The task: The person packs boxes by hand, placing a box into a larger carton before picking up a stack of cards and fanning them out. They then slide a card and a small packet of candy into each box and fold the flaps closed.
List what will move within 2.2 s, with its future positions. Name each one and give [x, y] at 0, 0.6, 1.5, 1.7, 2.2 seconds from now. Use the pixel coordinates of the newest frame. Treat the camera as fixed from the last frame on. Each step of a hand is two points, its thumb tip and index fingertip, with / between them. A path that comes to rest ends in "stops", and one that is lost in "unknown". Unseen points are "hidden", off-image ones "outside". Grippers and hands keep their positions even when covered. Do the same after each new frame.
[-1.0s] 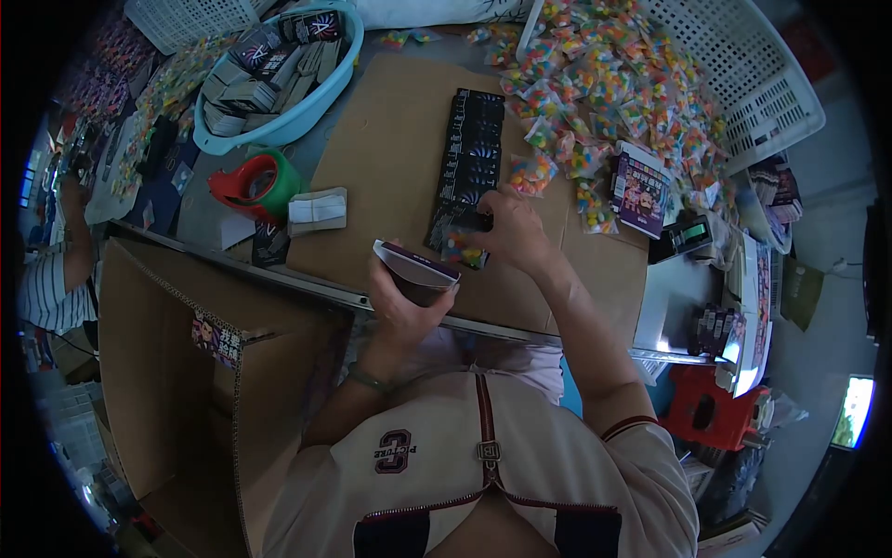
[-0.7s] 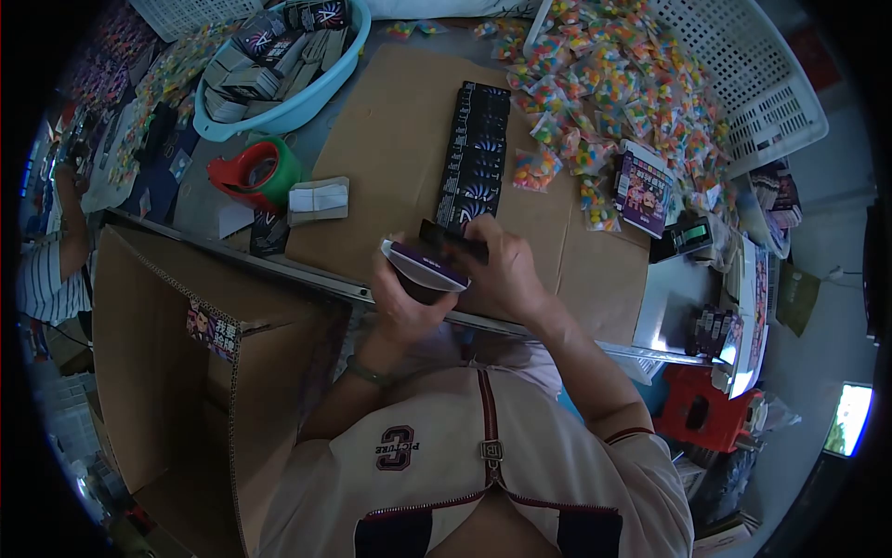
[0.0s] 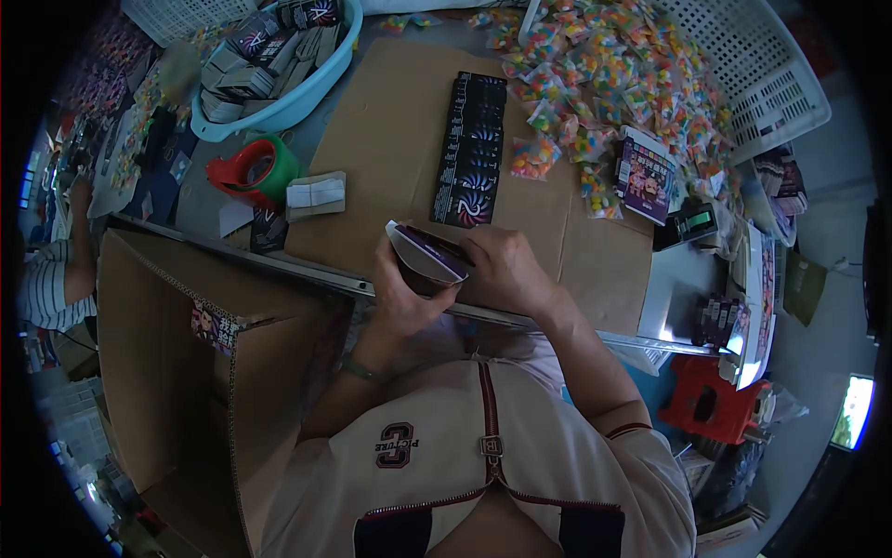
black card with candy packet: [445, 248] [443, 251] [440, 255] [450, 252] [488, 239]
right hand: [464, 258]/[468, 250] [477, 260]/[475, 260] [461, 285]/[464, 230] [461, 283]/[450, 245] [530, 231]/[523, 198]

